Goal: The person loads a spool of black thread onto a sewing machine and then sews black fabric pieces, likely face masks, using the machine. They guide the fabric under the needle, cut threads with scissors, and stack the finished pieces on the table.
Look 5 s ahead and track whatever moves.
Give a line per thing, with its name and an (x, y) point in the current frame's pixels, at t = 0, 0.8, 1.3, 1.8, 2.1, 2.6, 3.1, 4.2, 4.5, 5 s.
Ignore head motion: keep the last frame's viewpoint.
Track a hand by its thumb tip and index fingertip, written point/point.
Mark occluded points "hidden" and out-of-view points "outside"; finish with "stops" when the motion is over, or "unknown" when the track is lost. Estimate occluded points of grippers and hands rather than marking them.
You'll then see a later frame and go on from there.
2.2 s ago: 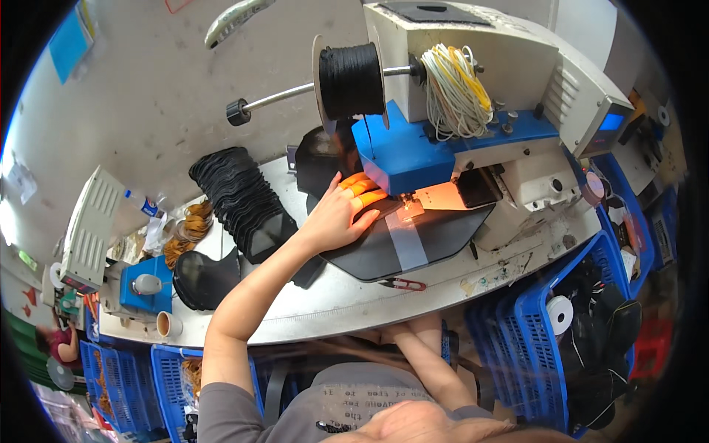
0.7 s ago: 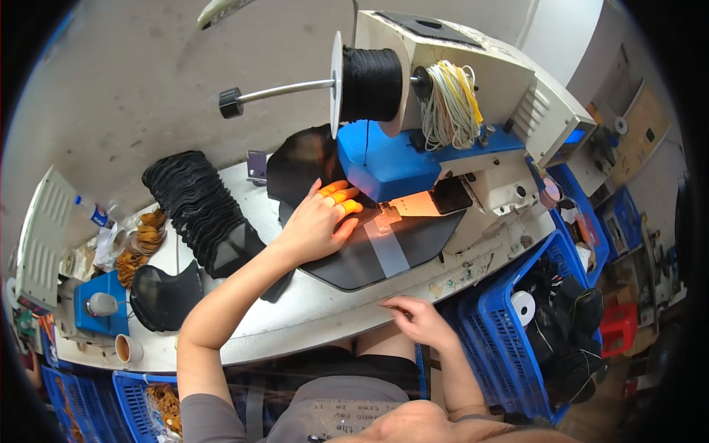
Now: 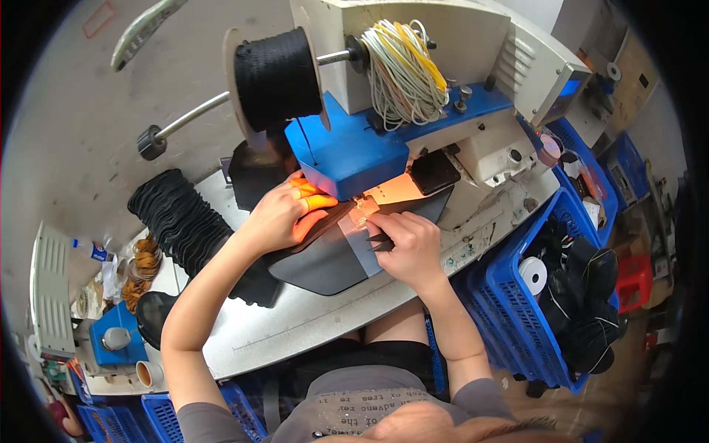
red-handled thread snips: (383, 241) (384, 252) (384, 253) (384, 250) (382, 251) (382, 255) (383, 253) (386, 253) (387, 254) (377, 228)
black fabric piece: (269, 177) (265, 186) (264, 179) (261, 224) (274, 231) (274, 221) (272, 216) (267, 233) (269, 249) (269, 243)
left hand: (321, 216)/(329, 203) (320, 218)/(322, 206) (317, 218)/(320, 207) (333, 227)/(334, 209) (332, 244)/(334, 216) (325, 255)/(326, 226) (331, 238)/(328, 212) (325, 226)/(325, 207) (327, 224)/(321, 216) (323, 215)/(313, 203)
right hand: (374, 228)/(375, 223) (375, 233)/(376, 225) (376, 235)/(374, 226) (373, 231)/(376, 227) (368, 234)/(371, 225) (369, 241)/(368, 227) (370, 240)/(368, 225) (374, 238)/(372, 226) (374, 239)/(372, 227) (386, 242)/(382, 217)

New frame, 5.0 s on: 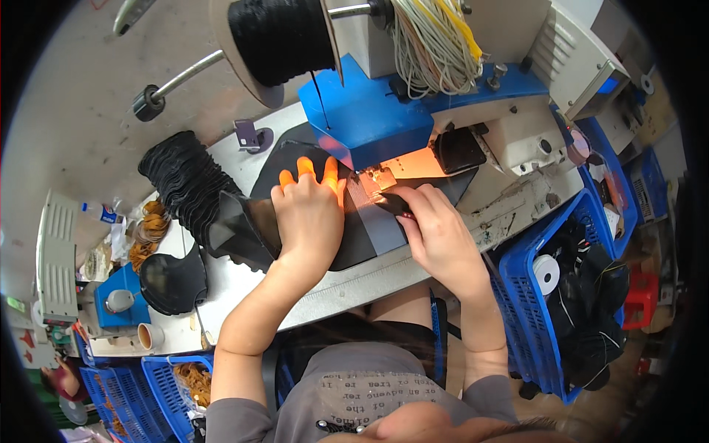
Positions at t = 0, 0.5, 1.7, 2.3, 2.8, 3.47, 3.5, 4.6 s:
red-handled thread snips: (393, 204) (371, 179) (324, 267) (334, 278) (356, 298) (363, 283) (364, 283) (411, 237)
black fabric piece: (277, 210) (277, 213) (227, 319) (241, 325) (296, 321) (324, 304) (325, 304) (169, 281)
left hand: (336, 185)/(327, 171) (348, 208)/(328, 213) (232, 304)/(239, 274) (259, 309)/(270, 292) (312, 292)/(309, 284) (325, 272)/(324, 272) (326, 272)/(325, 272) (219, 263)/(189, 251)
right hand: (401, 220)/(399, 193) (380, 197)/(387, 184) (284, 278)/(289, 274) (301, 284)/(303, 270) (329, 293)/(331, 285) (339, 274)/(342, 277) (339, 274)/(342, 277) (378, 223)/(376, 218)

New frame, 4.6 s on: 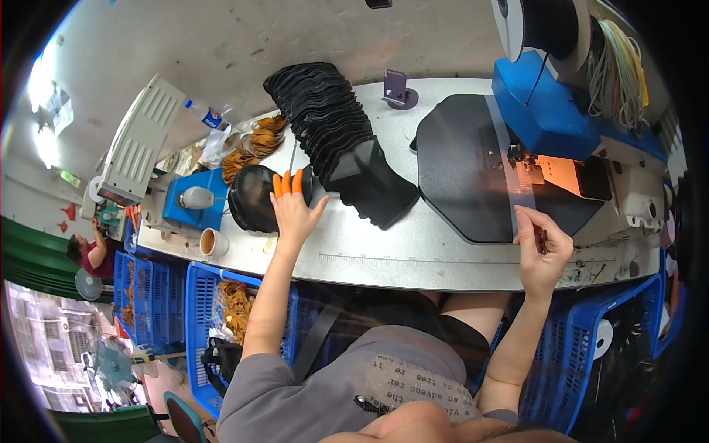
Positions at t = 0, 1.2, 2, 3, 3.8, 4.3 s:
red-handled thread snips: (539, 238) (538, 217) (521, 195) (538, 219) stops
black fabric piece: (371, 183) (425, 142) (426, 146) (434, 130) (424, 140) (427, 157)
left hand: (321, 198)/(293, 176) (496, 193)/(495, 173) (494, 194)/(504, 171) (479, 180)/(491, 165) (476, 181)/(484, 164) (497, 171)/(493, 160)
right hand: (516, 213)/(516, 207) (537, 224)/(532, 195) (523, 200)/(526, 177) (537, 203)/(539, 191) (540, 205)/(541, 195) (537, 217)/(536, 197)

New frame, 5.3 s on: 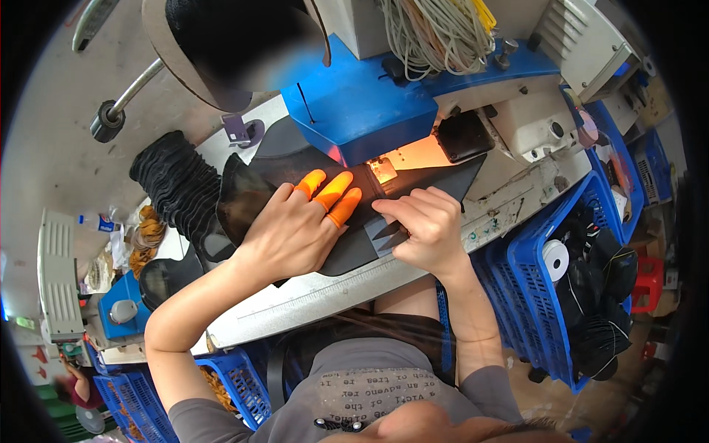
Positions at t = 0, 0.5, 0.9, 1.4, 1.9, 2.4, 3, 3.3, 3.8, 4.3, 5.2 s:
red-handled thread snips: (392, 234) (397, 235) (418, 228) (416, 225) (417, 213) (375, 179) (376, 170) (392, 175) (393, 168) (395, 172) (397, 243)
black fabric piece: (277, 194) (273, 180) (267, 175) (274, 213) (281, 222) (286, 221) (290, 222) (266, 254) (161, 281) (168, 285) (140, 334)
black fabric piece: (222, 241) (222, 241) (222, 241) (222, 241) (222, 241) (222, 241) (222, 241) (222, 241) (222, 241) (222, 241) (210, 255)
left hand: (335, 229)/(347, 191) (324, 205)/(351, 182) (314, 200)/(343, 165) (333, 202)/(333, 189) (355, 188)/(334, 196) (358, 207)/(333, 221) (363, 218)/(340, 197) (336, 272)/(334, 239) (200, 285)/(182, 271) (207, 263)/(186, 253) (162, 259)/(138, 253)
right hand: (398, 229)/(383, 205) (402, 225)/(385, 205) (421, 220)/(406, 196) (419, 216)/(404, 195) (417, 219)/(408, 194) (387, 191)/(393, 178) (386, 183)/(392, 169) (392, 181)/(398, 157) (396, 178)/(404, 155) (395, 180)/(402, 155) (366, 245)/(367, 221)

